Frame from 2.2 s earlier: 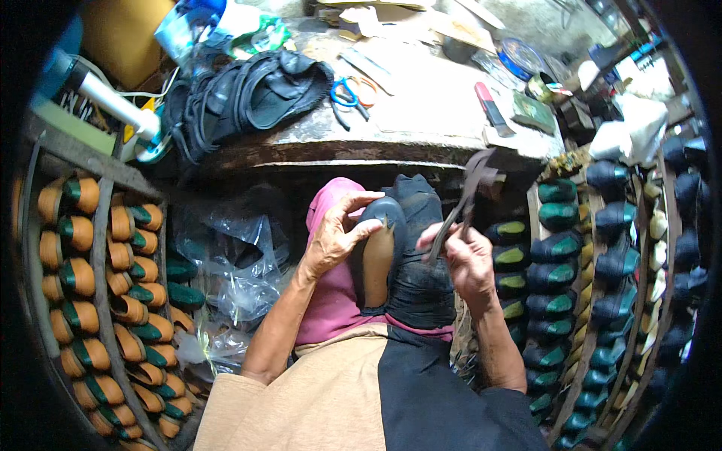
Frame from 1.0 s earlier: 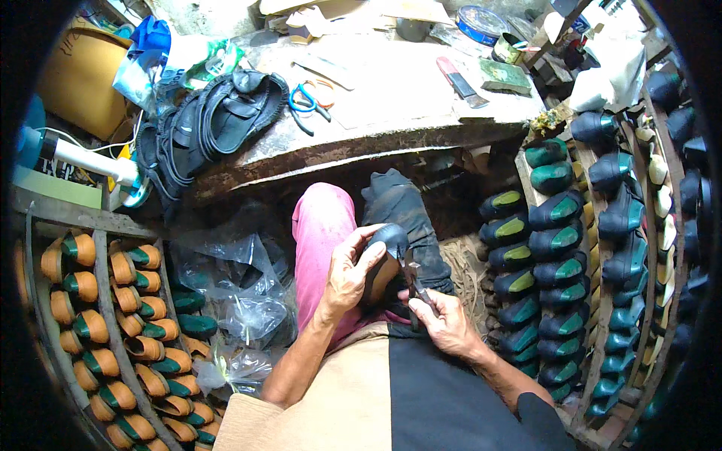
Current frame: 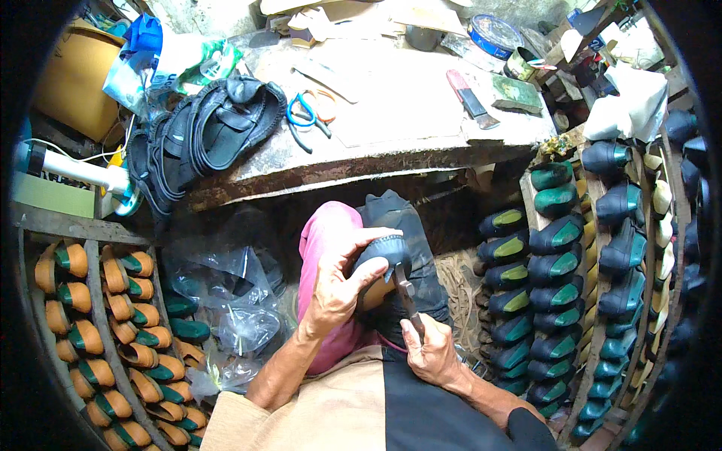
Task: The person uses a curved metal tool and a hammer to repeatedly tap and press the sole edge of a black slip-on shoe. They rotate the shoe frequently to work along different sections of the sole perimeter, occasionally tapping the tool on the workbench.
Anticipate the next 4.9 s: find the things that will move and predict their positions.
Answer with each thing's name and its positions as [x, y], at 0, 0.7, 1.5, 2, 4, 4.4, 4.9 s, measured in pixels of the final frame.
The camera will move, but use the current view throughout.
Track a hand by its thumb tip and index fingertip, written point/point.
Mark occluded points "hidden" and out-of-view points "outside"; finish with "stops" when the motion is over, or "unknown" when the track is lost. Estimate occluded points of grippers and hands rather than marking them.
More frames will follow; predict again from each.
black slip-on shoe on a green last: [378, 268] [380, 282] [395, 283] [417, 276] [377, 275] stops
curved metal lasting pliers: [408, 302] [411, 321] [468, 284] [446, 263] [419, 220] [403, 234] [431, 231]
left hand: [387, 265]/[391, 234] [393, 288]/[399, 256] [415, 284]/[408, 261] [438, 271]/[426, 252] [397, 226]/[397, 211] [397, 224]/[396, 208] [393, 228]/[391, 207]
right hand: [400, 328]/[407, 328] [403, 334]/[405, 329] [465, 307]/[466, 339] [458, 294]/[477, 305] [407, 246]/[408, 231] [408, 262]/[421, 208] [415, 269]/[422, 226]

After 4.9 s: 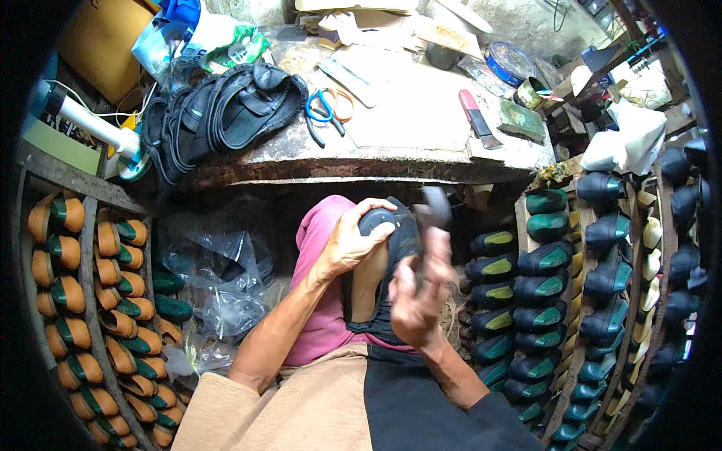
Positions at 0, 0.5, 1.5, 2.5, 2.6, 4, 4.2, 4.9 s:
black slip-on shoe on a green last: [369, 268] [367, 274] [379, 296] [369, 270] [369, 270] [381, 292] [383, 284] [388, 283]
curved metal lasting pliers: [430, 231] [433, 249] [410, 195] [421, 292] [418, 292] [413, 292] [409, 281] [403, 286]
left hand: [392, 229]/[392, 209] [385, 257]/[367, 217] [370, 268]/[393, 265] [369, 262]/[348, 236] [370, 268]/[346, 239] [375, 299]/[364, 255] [379, 296]/[358, 253] [385, 293]/[360, 254]
right hand: [410, 267]/[422, 225] [418, 268]/[442, 231] [429, 214]/[403, 187] [424, 314]/[431, 306] [422, 315]/[428, 307] [416, 316]/[419, 320] [427, 302]/[436, 298] [412, 312]/[432, 318]

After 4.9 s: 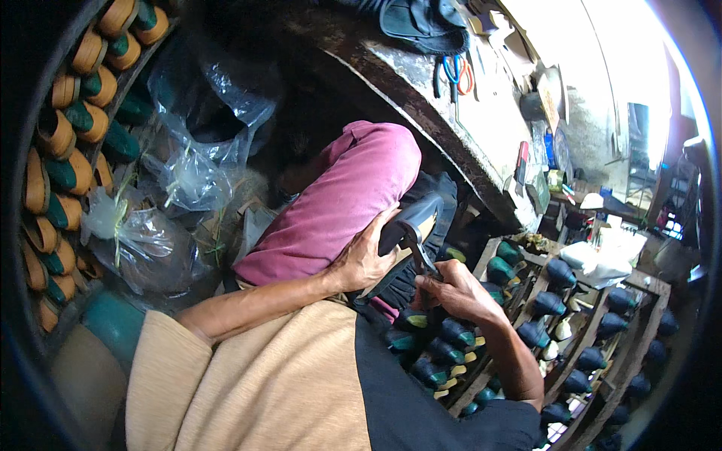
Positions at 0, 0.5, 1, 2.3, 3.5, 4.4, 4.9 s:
black slip-on shoe on a green last: [404, 242] [402, 231] [398, 229] [384, 235] [392, 233] [388, 241] [388, 241]
curved metal lasting pliers: [420, 253] [410, 244] [392, 244] [503, 129] [473, 102] [425, 204] [433, 233]
left hand: [393, 249]/[394, 203] [389, 244]/[391, 184] [401, 245]/[394, 188] [394, 228]/[385, 197] [398, 228]/[387, 198] [393, 234]/[390, 197] [399, 230]/[390, 197]
right hand: [419, 279]/[429, 293] [414, 270]/[431, 273] [403, 268]/[417, 264] [489, 142]/[490, 141] [473, 121]/[482, 123] [405, 219]/[404, 219] [417, 253]/[420, 253]

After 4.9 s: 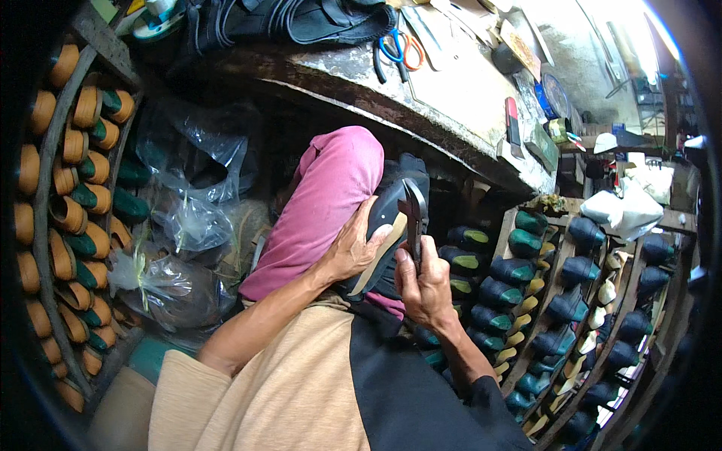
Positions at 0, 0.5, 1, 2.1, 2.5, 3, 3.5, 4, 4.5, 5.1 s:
black slip-on shoe on a green last: [379, 240] [376, 237] [367, 205] [372, 212] [376, 211] [383, 209] [369, 207] [373, 208] stops
curved metal lasting pliers: [413, 223] [394, 232] [430, 250] [360, 248] [361, 248] [359, 243] [351, 243] [368, 217] [469, 85] [444, 62]
left hand: [386, 227]/[373, 196] [381, 229]/[372, 198] [358, 201]/[327, 144] [339, 219]/[338, 184] [341, 219]/[343, 188] [335, 210]/[349, 184] [353, 206]/[334, 183] [351, 212]/[339, 184] [354, 208]/[339, 183] [359, 208]/[343, 183]
right hand: [398, 248]/[403, 248] [387, 256]/[398, 257] [416, 267]/[432, 269] [347, 273]/[341, 286] [348, 271]/[347, 288] [344, 258]/[350, 272] [341, 261]/[349, 273] [363, 234]/[368, 247] [462, 100]/[462, 96] [446, 82]/[454, 82]

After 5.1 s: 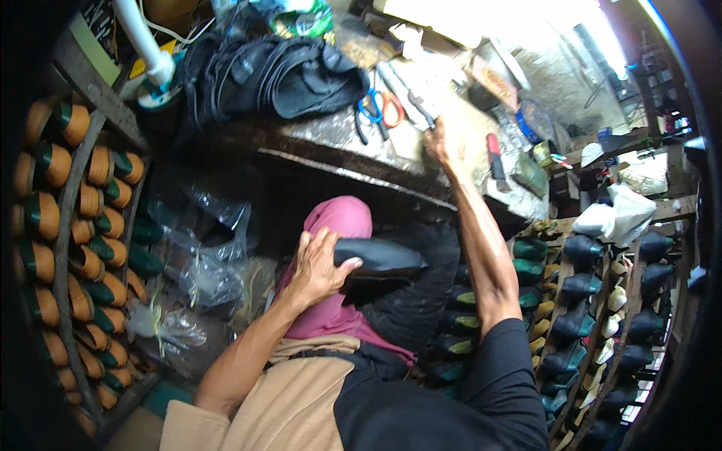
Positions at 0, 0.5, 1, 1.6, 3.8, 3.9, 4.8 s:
black slip-on shoe on a green last: [372, 258] [365, 256] [367, 254] [370, 260] [357, 264] [357, 265] [375, 290]
curved metal lasting pliers: [422, 112] [391, 238] [389, 243] [396, 289] [397, 328] [396, 327] [417, 248]
left hand: [356, 261]/[339, 240] [361, 265]/[346, 240] [359, 261]/[344, 236] [354, 264]/[344, 238] [328, 225]/[379, 244] [328, 226]/[380, 246] [354, 251]/[394, 269]
right hand: [427, 131]/[435, 130] [372, 257]/[372, 259] [372, 263]/[370, 266] [364, 292]/[366, 293] [394, 344]/[403, 354] [393, 343]/[403, 352] [408, 269]/[415, 285]

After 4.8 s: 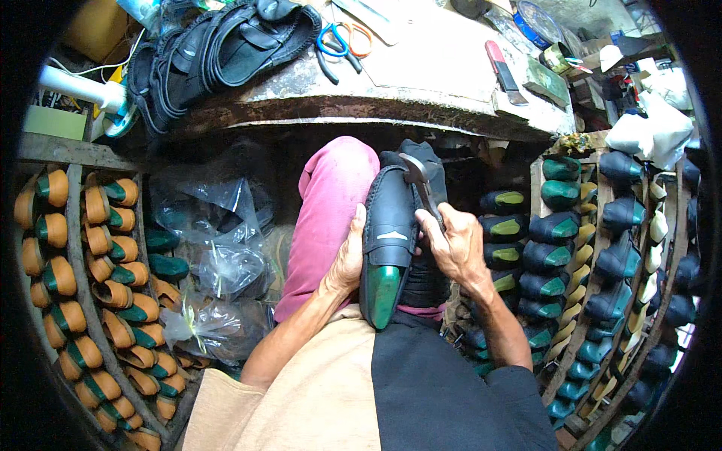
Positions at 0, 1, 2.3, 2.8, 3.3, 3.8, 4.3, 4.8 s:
black slip-on shoe on a green last: [387, 244] [362, 200] [378, 233] [340, 191] [398, 247] [389, 256] [378, 217] [391, 198]
curved metal lasting pliers: [422, 189] [398, 310] [425, 322] stops
left hand: [353, 205]/[406, 215] [310, 166]/[381, 163] [365, 246]/[383, 216] [320, 235]/[312, 174] [387, 315]/[358, 257] [379, 320]/[354, 267] [396, 260]/[367, 198] [410, 226]/[432, 180]
right hand: [419, 214]/[432, 230] [409, 321]/[426, 319] [381, 260]/[404, 212] [409, 207]/[400, 191] [410, 177]/[389, 166] [397, 183]/[381, 168] [391, 206]/[360, 215] [463, 232]/[462, 235]

